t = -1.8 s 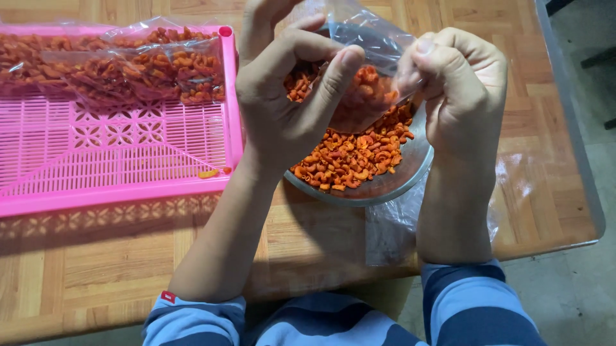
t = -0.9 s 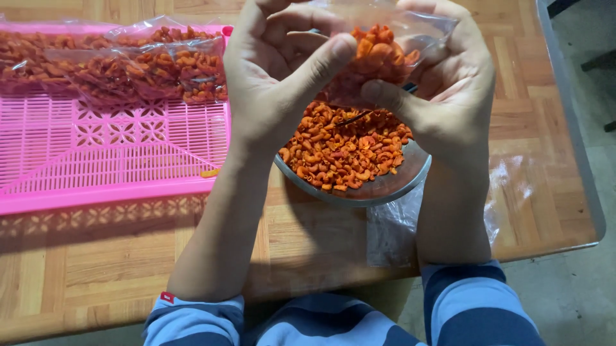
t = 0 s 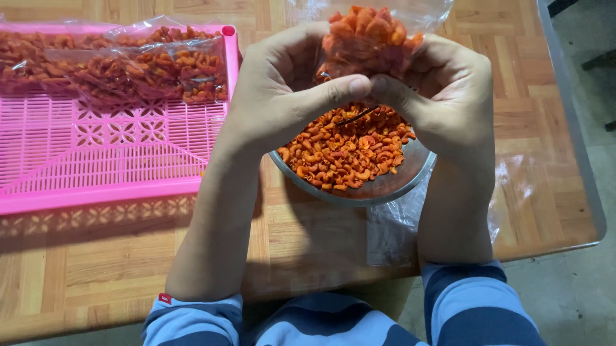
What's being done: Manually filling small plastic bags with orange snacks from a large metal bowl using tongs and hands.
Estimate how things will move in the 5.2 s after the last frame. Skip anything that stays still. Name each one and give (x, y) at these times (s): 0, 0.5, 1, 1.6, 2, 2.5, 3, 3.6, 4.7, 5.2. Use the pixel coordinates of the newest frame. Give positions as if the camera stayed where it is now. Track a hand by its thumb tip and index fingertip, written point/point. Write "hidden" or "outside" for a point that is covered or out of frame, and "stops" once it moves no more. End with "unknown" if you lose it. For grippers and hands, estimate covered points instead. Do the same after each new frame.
clear plastic bag filled with orange snacks: (371, 40) (367, 41) (368, 48) (367, 46) (365, 55) (365, 54) (369, 54) (369, 46) hidden hidden
left hand: (366, 85)/(364, 44) (366, 94)/(366, 56) (363, 88)/(363, 64) (361, 84)/(362, 62) (356, 73)/(355, 61) (350, 64)/(349, 47) (351, 66)/(348, 50) (360, 85)/(345, 0) unknown
right hand: (364, 88)/(376, 64) (372, 89)/(382, 60) (378, 96)/(379, 44) (362, 101)/(370, 62) (369, 95)/(372, 54) (377, 81)/(382, 34) (370, 85)/(378, 47) (363, 92)/(370, 63) (369, 91)/(383, 39) (390, 89)/(401, 48)

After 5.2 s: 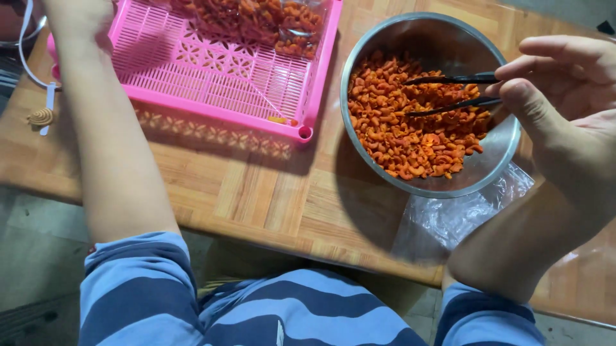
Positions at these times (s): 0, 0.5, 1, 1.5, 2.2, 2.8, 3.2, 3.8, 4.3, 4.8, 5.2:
clear plastic bag filled with orange snacks: hidden hidden (161, 20) (175, 15) (228, 13) hidden hidden hidden hidden hidden hidden
right hand: (505, 86)/(532, 46) (485, 96)/(509, 55) (489, 101)/(515, 57) (483, 114)/(510, 73) outside outside (529, 99)/(560, 91) (511, 135)/(532, 124) (562, 160)/(599, 167) (462, 233)/(474, 208) (490, 205)/(522, 184)

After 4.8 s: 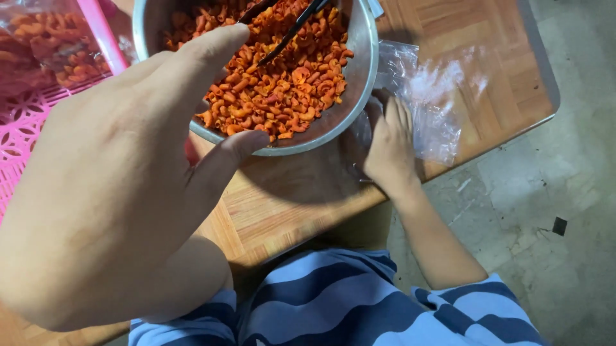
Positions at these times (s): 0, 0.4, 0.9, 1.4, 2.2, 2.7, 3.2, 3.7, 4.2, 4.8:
small empty clear plastic bag: (433, 120) (425, 102) (418, 98) (455, 14) hidden hidden hidden hidden hidden hidden
small empty clear plastic bag: hidden (429, 107) (421, 103) (441, 47) hidden outside (417, 50) (413, 72) (398, 79) hidden
left hand: (262, 174)/(254, 75) (251, 175)/(238, 81) (245, 131)/(220, 30) (250, 120)/(226, 18) outside outside outside outside outside (246, 49)/(246, 30)
right hand: (381, 146)/(378, 117) (385, 111)/(400, 74) (403, 93)/(398, 89) (466, 10)/(453, 18) outside outside (408, 37)/(407, 35) (403, 47)/(403, 37) outside outside

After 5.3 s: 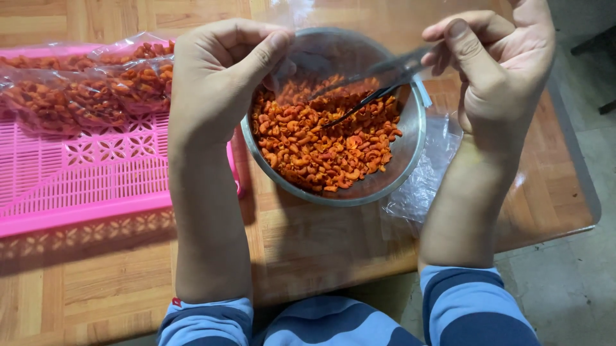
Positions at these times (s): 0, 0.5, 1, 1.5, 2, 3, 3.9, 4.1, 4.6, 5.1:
small empty clear plastic bag: (351, 53) (339, 48) (312, 93) (326, 106) (334, 114) (352, 124) (354, 114) (352, 116) (356, 121) (357, 104)
left hand: (287, 36)/(293, 44) (269, 19)/(273, 20) (327, 75)/(327, 75) (339, 90)/(339, 89) (347, 100)/(348, 99) (347, 101)/(350, 99) (341, 98)/(340, 95) (349, 103)/(337, 102) (351, 99)/(336, 96) (344, 84)/(332, 89)
right hand: (453, 17)/(491, 14) (419, 37)/outside (474, 67)/(509, 7) (455, 44)/outside (443, 67)/(528, 4) (362, 99)/(362, 97) (367, 99)/(370, 90) (362, 97)/(366, 94) (372, 98)/(371, 69) (385, 79)/(396, 81)

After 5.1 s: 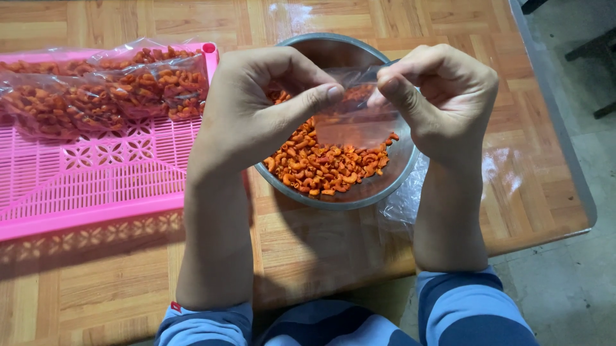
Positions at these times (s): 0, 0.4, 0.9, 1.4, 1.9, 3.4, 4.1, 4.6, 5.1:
small empty clear plastic bag: (354, 108) (342, 117) (327, 130) (328, 123) (335, 111) (343, 111) (335, 106) (327, 102) (321, 55)
left hand: (341, 88)/(330, 94) (347, 106)/(331, 106) (345, 120)/(330, 119) (344, 108)/(326, 103) (347, 99)/(326, 99) (336, 125)/(328, 123) (324, 114)/(324, 109) (304, 112)/(306, 99) (288, 38)/outside
right hand: (381, 83)/(392, 86) (355, 111)/(361, 89) (344, 121)/(354, 109) (349, 124)/(354, 116) (347, 132)/(355, 119) (355, 103)/(365, 93) (374, 99)/(368, 84) (385, 108)/(379, 78) (391, 102)/(401, 39)

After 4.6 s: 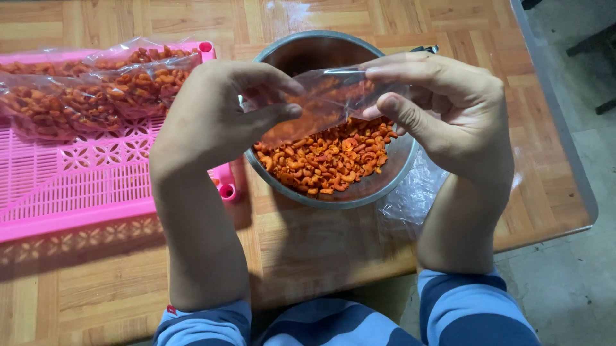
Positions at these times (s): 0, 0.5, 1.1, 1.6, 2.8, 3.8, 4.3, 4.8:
small empty clear plastic bag: (322, 101) (315, 54) (358, 67) (345, 68) (348, 69) (303, 48) (280, 42) (283, 45)
left hand: (300, 112)/(302, 99) (281, 36)/outside (322, 90)/(338, 32) (301, 87)/(325, 37) (326, 101)/(328, 40) (285, 81)/(273, 19) (266, 82)/(225, 1) (269, 85)/(239, 21)
right hand: (380, 107)/(374, 76) (387, 101)/(396, 37) (369, 112)/(367, 89) (360, 128)/(362, 92) (360, 122)/(362, 91) (452, 26)/(440, 78) (416, 42)/(445, 10) (409, 50)/(417, 32)

